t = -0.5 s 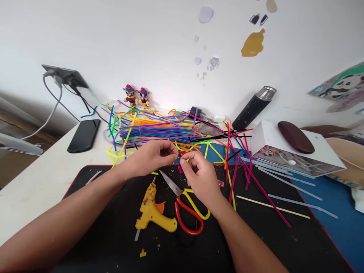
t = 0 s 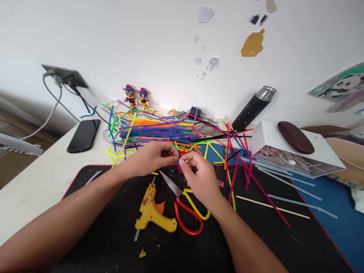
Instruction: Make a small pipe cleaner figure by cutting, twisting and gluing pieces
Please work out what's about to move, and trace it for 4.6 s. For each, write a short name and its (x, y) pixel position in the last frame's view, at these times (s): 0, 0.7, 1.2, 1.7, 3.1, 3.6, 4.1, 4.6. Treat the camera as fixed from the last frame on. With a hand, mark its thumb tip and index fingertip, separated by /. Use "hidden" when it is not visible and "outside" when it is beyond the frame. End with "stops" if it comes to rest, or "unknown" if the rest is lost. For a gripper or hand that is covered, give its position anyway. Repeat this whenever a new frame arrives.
tiny yellow pipe cleaner piece: (185, 161) (187, 154) (193, 152) (186, 152) (183, 157) stops
left hand: (179, 159)/(176, 161) (173, 159)/(175, 161) (176, 156)/(177, 158) (185, 156)/(179, 157) (189, 162)/(181, 160) (184, 159)/(177, 162) (183, 160)/(176, 164) (184, 163)/(178, 163)
right hand: (181, 161)/(181, 164) (186, 155)/(187, 160) (194, 152)/(193, 156) (193, 154)/(190, 158) (183, 160)/(185, 163) (180, 161)/(181, 163) (180, 161)/(183, 164) (182, 161)/(185, 164)

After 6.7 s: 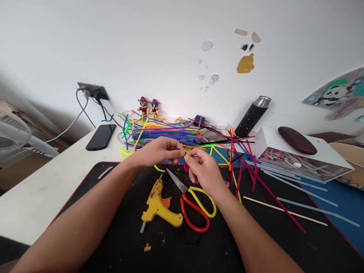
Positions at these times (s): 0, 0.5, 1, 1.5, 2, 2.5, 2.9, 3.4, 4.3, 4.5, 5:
left hand: (189, 154)/(182, 159) (188, 157)/(183, 158) (184, 160)/(181, 159) (179, 163)/(176, 164) (181, 164)/(176, 164) (187, 161)/(183, 160) (187, 159)/(183, 160) (184, 159)/(181, 160) (183, 157)/(182, 159) stops

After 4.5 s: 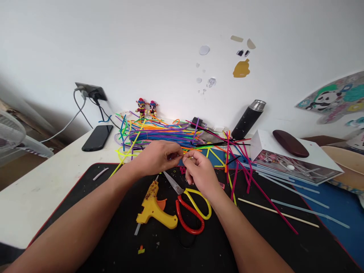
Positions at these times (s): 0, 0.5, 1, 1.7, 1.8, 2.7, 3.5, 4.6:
tiny yellow pipe cleaner piece: (184, 155) (184, 155) (185, 156) (185, 158) (186, 158) (181, 156) (179, 162) (184, 154)
left hand: (179, 157)/(179, 160) (178, 157)/(179, 160) (180, 157)/(180, 161) (180, 158)/(179, 162) (180, 158)/(179, 161) (182, 156)/(179, 159) (178, 165)/(176, 165) (187, 156)/(180, 158)

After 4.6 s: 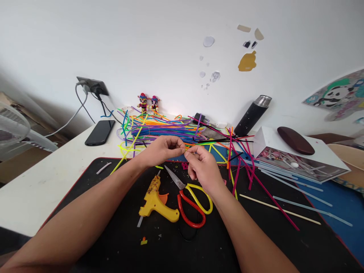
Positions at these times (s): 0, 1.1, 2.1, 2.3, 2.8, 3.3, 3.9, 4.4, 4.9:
left hand: (189, 152)/(182, 153) (186, 152)/(180, 154) (183, 158)/(178, 157) (184, 157)/(179, 157) (185, 156)/(180, 156) (187, 151)/(183, 153) stops
right hand: (184, 152)/(188, 156) (184, 152)/(187, 156) (183, 151)/(186, 156) (183, 150)/(186, 156) (184, 149)/(185, 155) (186, 147)/(189, 153) stops

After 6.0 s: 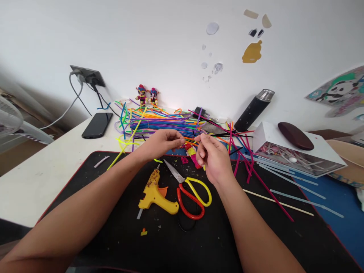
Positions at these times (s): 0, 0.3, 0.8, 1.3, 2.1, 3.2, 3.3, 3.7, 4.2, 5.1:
tiny yellow pipe cleaner piece: (198, 136) (197, 138) (199, 138) (195, 139) (183, 144) (181, 149) (181, 149) (180, 152) (178, 148) (178, 148)
left hand: (189, 142)/(180, 146) (182, 145)/(178, 148) (184, 147)/(185, 150) (186, 145)/(182, 151) (187, 142)/(178, 150) (184, 150)/(177, 153) (184, 150)/(177, 154) (182, 151)/(177, 155) (179, 149)/(175, 151) (182, 149)/(176, 152)
right hand: (201, 131)/(197, 141) (200, 132)/(196, 143) (200, 132)/(197, 145) (195, 134)/(193, 147) (184, 143)/(185, 149) (182, 149)/(184, 153) (181, 149)/(184, 153) (179, 151)/(182, 155) (178, 148)/(181, 153) (178, 150)/(180, 153)

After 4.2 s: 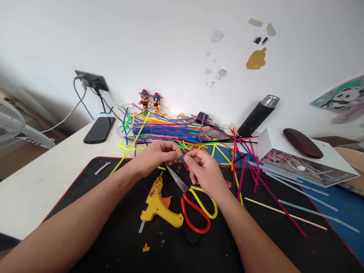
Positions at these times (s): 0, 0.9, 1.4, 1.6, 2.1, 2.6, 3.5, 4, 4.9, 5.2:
tiny yellow pipe cleaner piece: (183, 155) (183, 156) (182, 156) (182, 156) (180, 157) (179, 160) (178, 162) (178, 160) (180, 158) (182, 158)
left hand: (184, 156)/(179, 158) (188, 157)/(180, 159) (184, 159)/(179, 161) (184, 160)/(178, 162) (181, 160)/(178, 162) (177, 164)/(176, 165) (176, 167)/(175, 168) (181, 162)/(176, 165) (183, 162)/(178, 163) (183, 163)/(180, 165)
right hand: (183, 156)/(186, 161) (182, 157)/(184, 161) (184, 158)/(184, 159) (184, 159)/(183, 158) (184, 160)/(182, 161) (182, 163)/(181, 166) (181, 166)/(182, 169) (182, 164)/(182, 166) (183, 162)/(182, 163) (184, 161)/(185, 164)

